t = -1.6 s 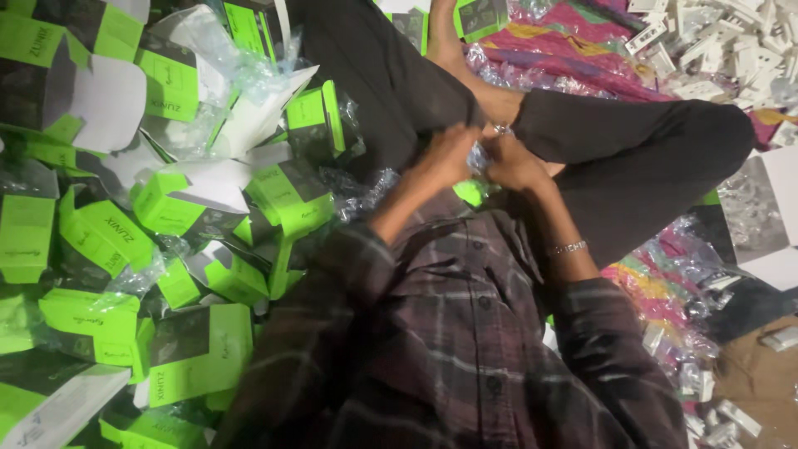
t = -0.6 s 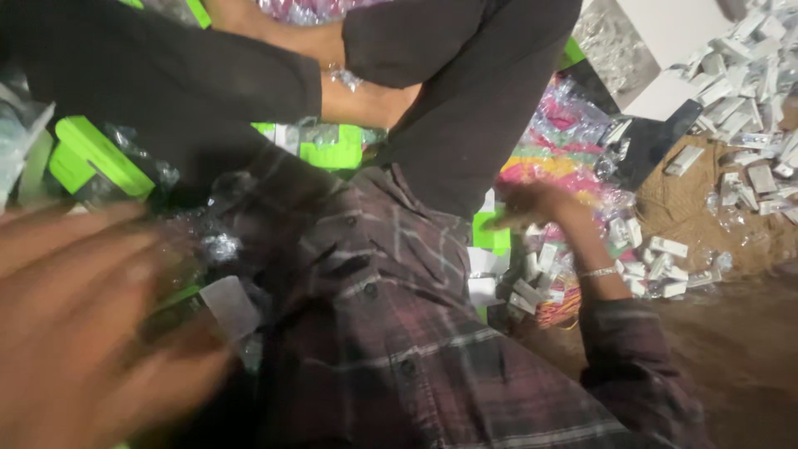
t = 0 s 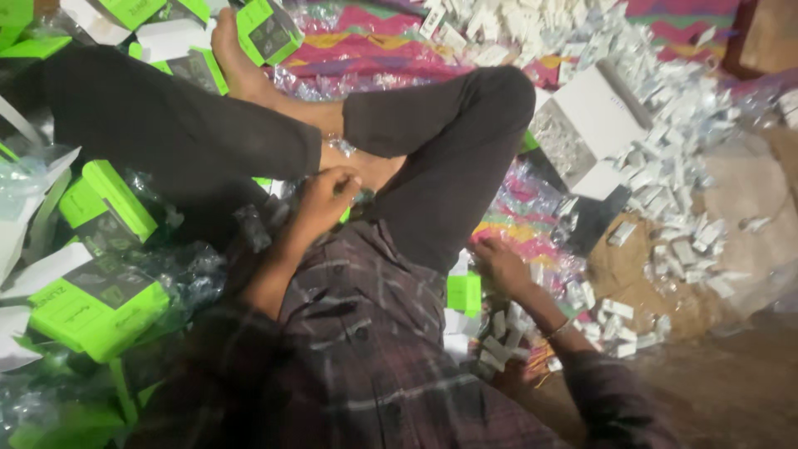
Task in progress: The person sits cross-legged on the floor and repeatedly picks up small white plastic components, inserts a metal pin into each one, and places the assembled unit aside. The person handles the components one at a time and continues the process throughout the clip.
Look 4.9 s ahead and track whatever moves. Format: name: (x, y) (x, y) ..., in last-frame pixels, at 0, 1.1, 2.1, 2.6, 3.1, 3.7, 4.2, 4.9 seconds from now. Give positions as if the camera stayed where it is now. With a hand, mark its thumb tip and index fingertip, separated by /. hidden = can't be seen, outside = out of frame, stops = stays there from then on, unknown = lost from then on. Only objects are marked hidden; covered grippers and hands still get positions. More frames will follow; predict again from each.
thin metal pin tool: hidden hidden hidden (344, 158) (344, 154) (366, 138) (352, 146) (348, 149)
left hand: (358, 184)/(356, 178) (308, 139)/(330, 141) (296, 136)/(312, 141) (311, 141)/(328, 143) (333, 151)/(330, 150) (326, 152)/(332, 141) (328, 149)/(333, 138) (335, 153)/(333, 141)
right hand: (478, 270)/(473, 243) (339, 176)/(333, 159) (329, 188)/(323, 176) (330, 171)/(326, 158) (337, 163)/(343, 163) (354, 149)/(352, 151) (339, 157)/(340, 153) (343, 158)/(349, 159)

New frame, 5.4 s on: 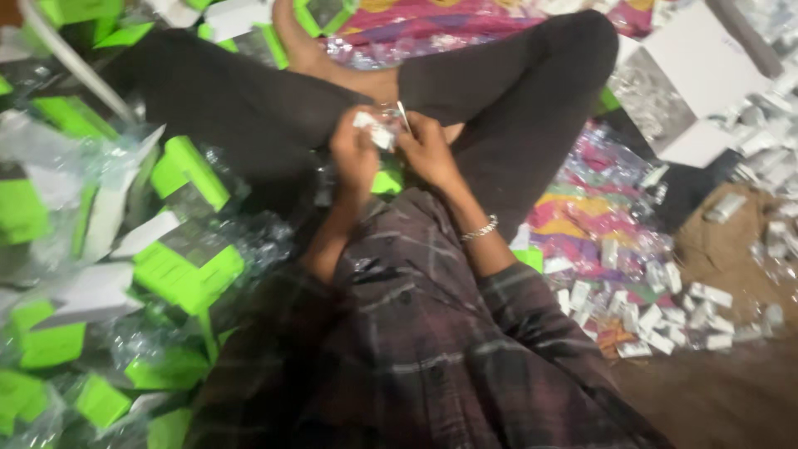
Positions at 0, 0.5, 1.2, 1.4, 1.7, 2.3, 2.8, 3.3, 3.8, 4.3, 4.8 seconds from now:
white plastic switch component: (374, 130) (380, 129) (379, 121) (368, 118) (378, 123) (383, 121) (395, 122) (406, 136) (393, 121) hidden hidden
thin metal pin tool: (403, 117) (397, 117) (389, 116) (387, 116) hidden hidden hidden hidden hidden hidden hidden
clear plastic wrapper: (385, 121) (390, 120) (390, 118) (379, 115) (385, 116) (391, 114) (401, 113) (426, 97) (462, 85) (501, 73) (308, 160)
left hand: (363, 125)/(368, 109) (369, 117)/(373, 108) (376, 122)/(373, 103) (371, 120)/(367, 104) (379, 119)/(375, 109) (380, 115)/(384, 106) (377, 114)/(387, 105) (412, 136)/(413, 112) (381, 111)/(377, 107) (371, 103)/(388, 110) (380, 131)/(390, 128)
right hand: (400, 136)/(394, 132) (562, 153)/(570, 143) (427, 131)/(442, 115) (374, 120)/(382, 109) (401, 110)/(393, 114) (404, 101)/(393, 113) (407, 99)/(402, 112) (446, 78)/(437, 93) (384, 132)/(382, 116) (519, 42)/(519, 27) (417, 118)/(411, 117)

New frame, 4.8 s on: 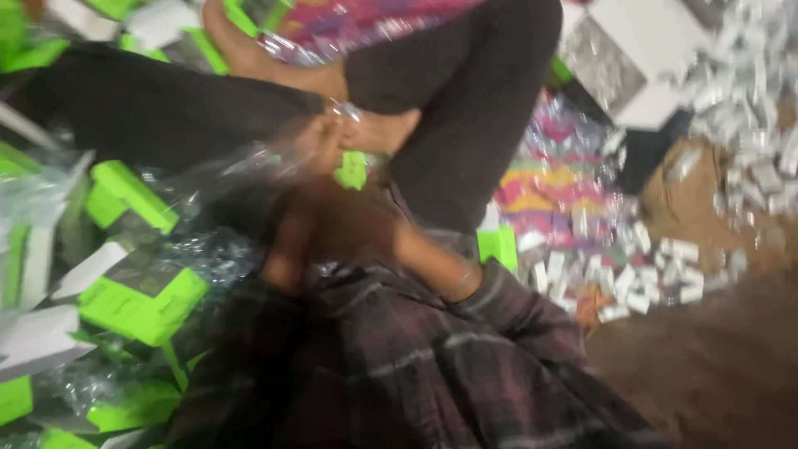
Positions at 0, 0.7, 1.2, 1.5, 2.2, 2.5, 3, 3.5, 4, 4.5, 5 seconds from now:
white plastic switch component: hidden hidden hidden hidden hidden hidden hidden hidden (332, 129) (350, 132) (335, 125)
left hand: (336, 127)/(346, 122) (339, 126)/(345, 127) (344, 124)/(351, 127) (347, 125)/(352, 127) (352, 122)/(358, 126) (351, 124)/(358, 126) (355, 118)/(364, 116) (350, 118)/(361, 117) (302, 98)/(330, 94) (343, 106)/(356, 102) (340, 113)/(353, 110)
right hand: (357, 112)/(355, 111) (580, 231)/(588, 232) (599, 221)/(610, 223) (574, 228)/(582, 227) (598, 215)/(598, 213) (577, 236)/(579, 231) (607, 235)/(616, 199) unknown

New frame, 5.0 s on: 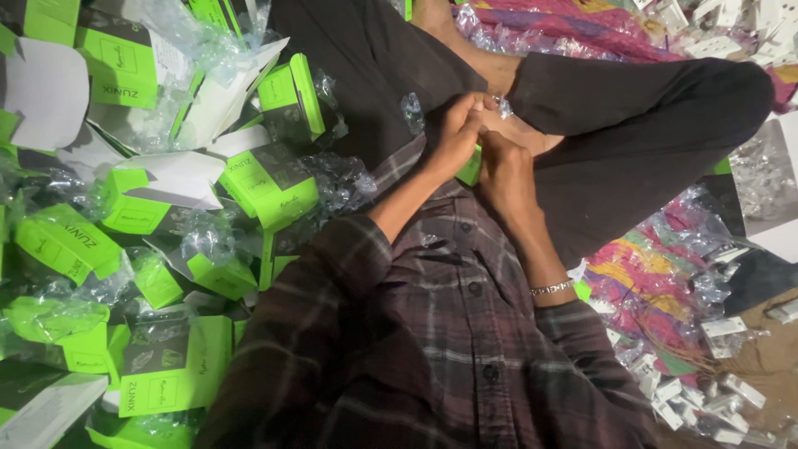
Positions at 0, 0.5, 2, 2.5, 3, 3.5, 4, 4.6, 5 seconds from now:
white plastic switch component: (467, 115) (456, 103) (482, 120) (479, 104) (484, 111) (495, 119) (479, 102) (479, 94) (484, 100)
clear plastic wrapper: hidden hidden (493, 111) (487, 103) (493, 107) (511, 118) (505, 113) (497, 106) (500, 108)
left hand: (479, 106)/(492, 109) (452, 80)/(466, 79) (484, 109)/(485, 89) (485, 109)/(491, 98) (491, 111)/(491, 91) (492, 123)/(497, 104) (470, 95)/(477, 80) (471, 89)/(477, 72) (482, 100)/(484, 79)
right hand: (487, 150)/(479, 133) (483, 159)/(482, 146) (495, 126)/(498, 128) (487, 123)/(491, 122) (494, 120)/(493, 123) (533, 107)/(523, 114) (521, 111)/(519, 104) (503, 131)/(503, 109) (497, 134)/(497, 117)

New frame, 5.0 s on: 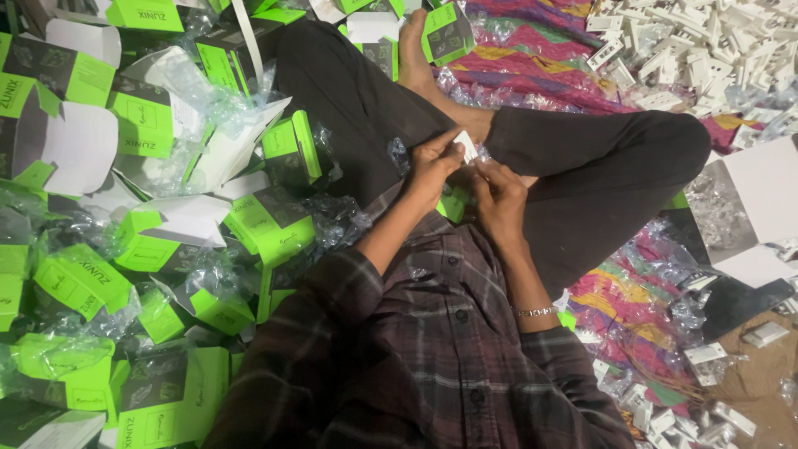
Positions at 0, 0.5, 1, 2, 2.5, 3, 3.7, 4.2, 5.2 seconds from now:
white plastic switch component: (465, 147) (465, 153) (460, 154) (459, 150) (461, 152) (460, 151) (460, 158) (471, 208) (469, 157)
thin metal pin tool: hidden hidden hidden hidden hidden hidden (482, 168) (516, 132) hidden
left hand: (464, 148)/(465, 130) (469, 148)/(472, 137) (461, 152)/(462, 135) (455, 141)/(461, 133) (461, 147)/(467, 137) (463, 159)/(467, 138) (457, 168)/(469, 140) (470, 207)/(479, 190) (473, 152)/(481, 155)
right hand: (478, 177)/(477, 162) (479, 173)/(478, 157) (472, 179)/(475, 161) (471, 164)/(472, 167) (474, 167)/(473, 169) (475, 165)/(475, 174) (490, 176)/(492, 181) (513, 151)/(508, 159) (486, 157)/(486, 169)

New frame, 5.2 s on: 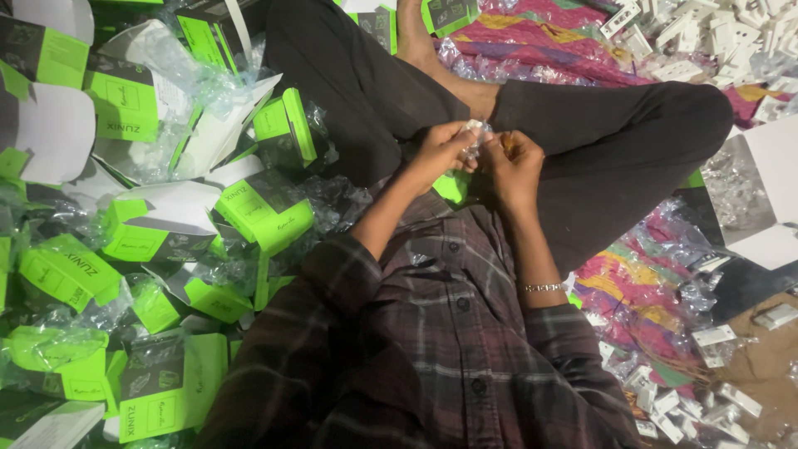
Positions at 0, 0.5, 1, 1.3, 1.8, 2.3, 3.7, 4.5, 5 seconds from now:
white plastic switch component: (473, 135) (468, 132) (455, 141) (458, 154) (460, 171) hidden hidden hidden hidden
thin metal pin tool: hidden hidden hidden hidden hidden outside hidden (467, 142) (467, 144)
left hand: (476, 130)/(485, 132) (475, 140)/(481, 142) (468, 151)/(470, 148) (472, 152)/(469, 160) (454, 150)/(459, 165) (475, 162)/(466, 159) (454, 120)/(473, 119) stops
right hand: (490, 134)/(490, 147) (481, 145)/(488, 138) (792, 296)/outside (709, 237)/(713, 234) (465, 190)/(480, 157) (774, 142)/outside (478, 154)/(482, 131) (470, 160)/(466, 140) (466, 154)/(456, 168)

